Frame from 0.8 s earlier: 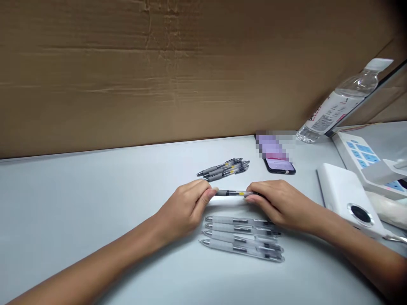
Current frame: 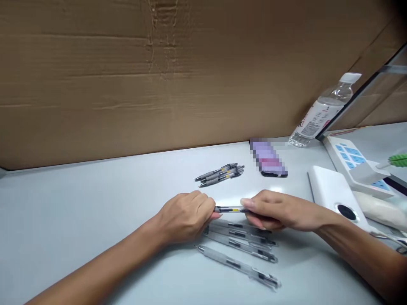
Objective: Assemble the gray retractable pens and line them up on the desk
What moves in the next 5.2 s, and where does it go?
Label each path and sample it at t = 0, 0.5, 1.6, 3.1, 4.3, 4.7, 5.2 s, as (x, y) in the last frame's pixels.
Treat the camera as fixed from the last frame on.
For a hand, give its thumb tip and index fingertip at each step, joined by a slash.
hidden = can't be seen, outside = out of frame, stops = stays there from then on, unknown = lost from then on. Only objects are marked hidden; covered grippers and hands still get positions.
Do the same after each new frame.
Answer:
gray retractable pen: (230, 209) (229, 199) (229, 193) (232, 201) (259, 178) (264, 179) (263, 191)
pen ink refill: hidden hidden hidden hidden (232, 183) (236, 187) (236, 196)
small metal spring: hidden hidden hidden hidden hidden (220, 193) (223, 183)
left hand: (217, 212)/(205, 218) (216, 204)/(218, 198) (208, 199)/(210, 198) (213, 202)/(207, 213) (205, 188)/(206, 189) (203, 187)/(205, 190) (204, 191)/(205, 192)
right hand: (241, 206)/(266, 231) (244, 202)/(233, 195) (243, 192)/(239, 198) (250, 203)/(237, 203) (265, 183)/(243, 182) (268, 183)/(249, 182) (266, 194)/(245, 189)

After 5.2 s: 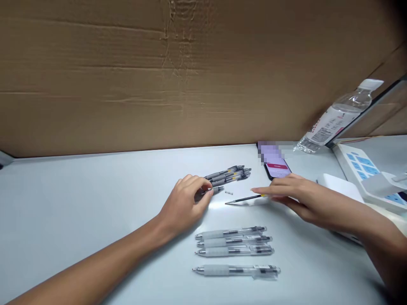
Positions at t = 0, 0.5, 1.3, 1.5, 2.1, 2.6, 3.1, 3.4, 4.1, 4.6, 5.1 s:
gray retractable pen: (272, 196) (274, 200) (266, 206) (265, 207) (264, 205) (260, 207) (256, 209) (256, 206) (252, 209) (255, 206) (251, 214)
gray pen grip section: (210, 192) (210, 193) (210, 194) (210, 195) (220, 193) stops
pen ink refill: (245, 199) (241, 201) (234, 205) stops
small dark pen plunger: hidden hidden hidden (256, 208) (232, 217) (233, 220) (232, 214) (233, 206) (227, 206) (228, 200) (233, 213)
left hand: (211, 191)/(212, 193) (211, 193)/(212, 194) (212, 194)/(212, 196) (213, 195)/(212, 195) (223, 215)/(227, 210) (226, 220)/(232, 220) (228, 214)/(230, 215) (225, 206)/(228, 207) (226, 210)/(239, 200) (218, 202)/(232, 200) (229, 219)/(236, 213)
right hand: (275, 200)/(253, 193) (272, 205)/(263, 202) (264, 210)/(250, 208) (262, 212)/(250, 210) (265, 206)/(250, 203) (256, 211)/(249, 210) (252, 213)/(248, 214) (252, 210)/(246, 210) (246, 212)/(243, 216) (247, 209)/(243, 209) (242, 220)/(237, 219)

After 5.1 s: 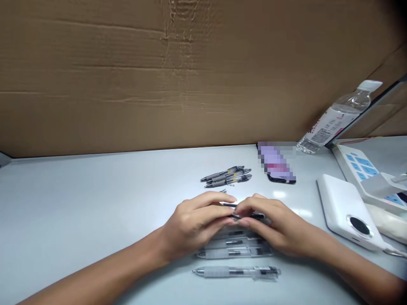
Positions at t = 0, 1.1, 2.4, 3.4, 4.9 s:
gray retractable pen: (252, 216) (253, 205) (265, 196) (245, 189) (248, 204)
gray pen grip section: (221, 195) (221, 195) (220, 205) (213, 198) (211, 202)
pen ink refill: (230, 204) (235, 210) (233, 195) (234, 186) (231, 199)
small metal spring: (231, 186) (231, 186) (231, 186) hidden (226, 200)
left hand: (230, 222)/(237, 216) (221, 208)/(219, 212) (216, 196)/(218, 203) (225, 198)/(213, 172) (224, 201)/(223, 208)
right hand: (243, 222)/(237, 222) (251, 211)/(255, 216) (258, 200)/(250, 201) (236, 190)/(233, 187) (233, 204)/(234, 208)

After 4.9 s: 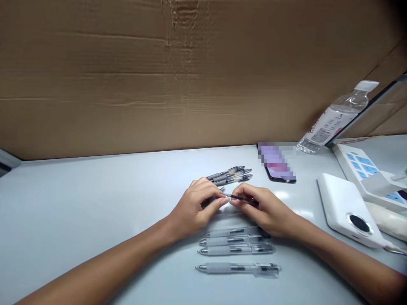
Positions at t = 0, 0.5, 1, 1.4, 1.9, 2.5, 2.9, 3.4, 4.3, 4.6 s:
gray retractable pen: (248, 202) (250, 190) (250, 194) (249, 196) (250, 195) (251, 194) (252, 193) (235, 202) (241, 200) (241, 200)
pen ink refill: (231, 197) (235, 186) (231, 189) (229, 192) (231, 191) (234, 190) (234, 189) hidden hidden hidden
small metal spring: (227, 197) (229, 184) (225, 187) (225, 191) (226, 190) (231, 189) hidden hidden hidden hidden
left hand: (224, 199)/(224, 205) (215, 182)/(214, 192) (217, 186)/(216, 193) (219, 190)/(219, 196) (224, 201)/(217, 194) (217, 191)/(215, 194) (217, 192)/(215, 195) (223, 203)/(223, 205) (226, 205)/(219, 203) (227, 208)/(223, 200)
right hand: (234, 202)/(234, 205) (243, 193)/(233, 189) (242, 196)/(231, 191) (241, 198)/(229, 195) (242, 197)/(231, 194) (246, 195)/(237, 192) (246, 195)/(237, 192) (240, 207)/(230, 200) (244, 205)/(243, 205) (243, 206)/(242, 207)

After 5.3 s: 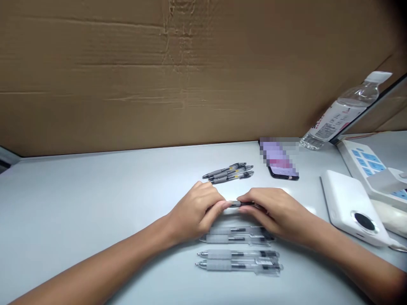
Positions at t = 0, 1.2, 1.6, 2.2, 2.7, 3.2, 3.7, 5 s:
gray retractable pen: (239, 204) (239, 219) stops
gray retractable pen: (231, 177) (236, 186) (240, 198) (241, 197) (241, 191) (239, 197) (241, 195) (266, 186)
left hand: (228, 204)/(225, 213) (220, 195)/(225, 187) (224, 202)/(233, 193) (224, 192)/(221, 210) (227, 188)/(221, 203) (221, 188)/(207, 214) (224, 196)/(221, 203) (212, 181)/(210, 188)
right hand: (244, 209)/(240, 209) (246, 186)/(243, 187) (246, 199)/(244, 206) (242, 201)/(244, 202) (249, 194)/(244, 198) (246, 199)/(239, 197) (246, 200)/(242, 201) (271, 188)/(255, 189)

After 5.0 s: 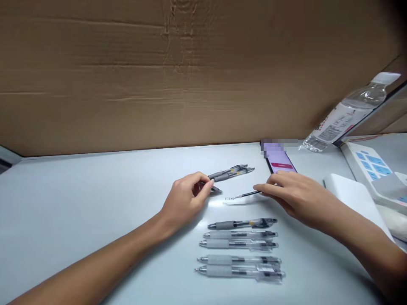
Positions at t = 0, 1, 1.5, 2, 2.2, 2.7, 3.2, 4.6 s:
gray retractable pen: (268, 190) (271, 192) (256, 206) (258, 203) (254, 207) (252, 204) stops
gray pen grip section: (211, 188) (221, 193) stops
pen ink refill: (245, 195) (235, 200) stops
small metal spring: (230, 199) (227, 209) stops
small dark pen plunger: hidden hidden (244, 211) (229, 218) (229, 214) (227, 205) (231, 204) (231, 198)
left hand: (212, 184)/(211, 190) (222, 206)/(224, 206) (224, 207)/(230, 206) (225, 218)/(228, 219) (224, 214)/(225, 215) (220, 203)/(215, 207) (225, 206)/(235, 199) (225, 202)/(229, 190)
right hand: (273, 191)/(256, 192) (270, 196)/(269, 197) (259, 206)/(247, 205) (265, 207)/(246, 206) (258, 211)/(246, 207) (252, 208)/(245, 206) (248, 209)/(241, 209) (244, 210)/(240, 209)

